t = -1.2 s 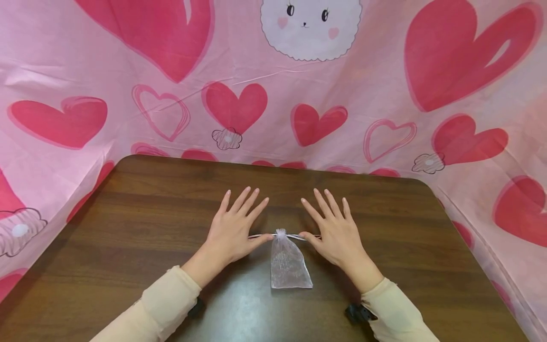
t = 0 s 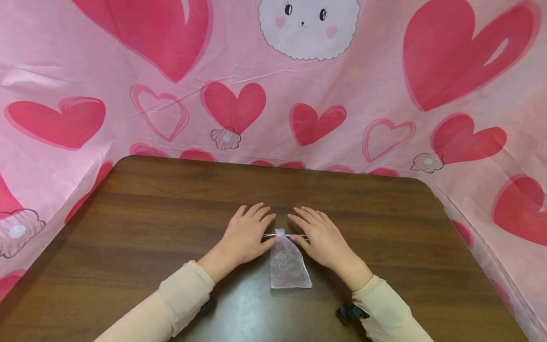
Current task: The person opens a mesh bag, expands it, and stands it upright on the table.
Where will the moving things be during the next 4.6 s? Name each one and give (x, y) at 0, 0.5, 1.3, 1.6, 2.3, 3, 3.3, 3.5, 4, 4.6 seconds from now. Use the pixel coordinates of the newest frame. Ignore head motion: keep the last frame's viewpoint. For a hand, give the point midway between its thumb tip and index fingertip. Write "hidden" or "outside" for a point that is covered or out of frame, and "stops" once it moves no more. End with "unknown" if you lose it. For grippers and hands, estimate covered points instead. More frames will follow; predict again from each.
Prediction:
white mesh drawstring bag: (288, 262) (286, 264) (275, 270) (277, 270) (282, 265) (289, 252) (283, 250) (282, 251) (282, 253) (279, 247)
left hand: (277, 229) (276, 238) (278, 241) (279, 240) (281, 232) (283, 224) (284, 223) (283, 223) (280, 222) (273, 219)
right hand: (290, 229) (284, 238) (287, 240) (287, 239) (289, 232) (292, 223) (293, 224) (293, 224) (296, 224) (300, 222)

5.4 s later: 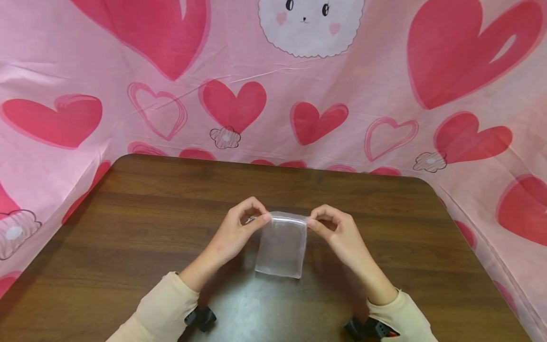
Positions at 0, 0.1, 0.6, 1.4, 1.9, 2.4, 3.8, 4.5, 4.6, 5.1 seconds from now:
white mesh drawstring bag: (282, 245) (282, 245) (282, 243) (281, 238) (285, 234) (282, 230) (283, 231) (287, 224) stops

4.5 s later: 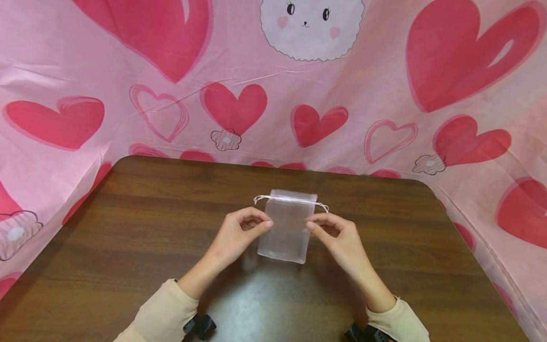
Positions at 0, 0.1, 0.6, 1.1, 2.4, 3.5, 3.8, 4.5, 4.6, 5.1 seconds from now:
white mesh drawstring bag: (287, 226) (287, 225) (286, 223) (290, 220) (290, 224) (276, 238) stops
left hand: (271, 225) (270, 223) (271, 220) (275, 229) (261, 220) (259, 225) (260, 224) (264, 225) (265, 226) (270, 230)
right hand: (307, 226) (306, 227) (300, 232) (306, 222) (307, 225) (312, 222) (310, 221) (296, 229) (295, 229) (289, 231)

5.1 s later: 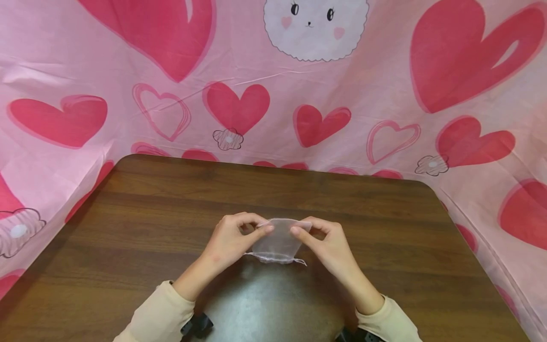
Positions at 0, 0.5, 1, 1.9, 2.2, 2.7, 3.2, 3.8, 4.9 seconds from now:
left hand: (272, 230) (275, 231) (276, 231) (283, 237) (283, 239) (282, 239) (273, 230) (285, 234) (285, 231)
right hand: (291, 232) (293, 233) (290, 232) (288, 235) (287, 236) (291, 231) (303, 227) (287, 234) (294, 233)

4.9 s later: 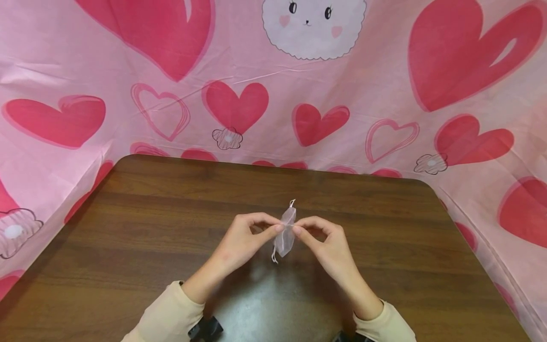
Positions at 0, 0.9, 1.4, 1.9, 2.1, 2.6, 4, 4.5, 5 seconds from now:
white mesh drawstring bag: (285, 234) (288, 232) (281, 238) (284, 240) (285, 239) (283, 241) (290, 248) (276, 244) (282, 240)
right hand: (293, 231) (292, 233) (288, 237) (292, 236) (292, 235) (289, 238) (287, 239) (284, 246) (291, 241)

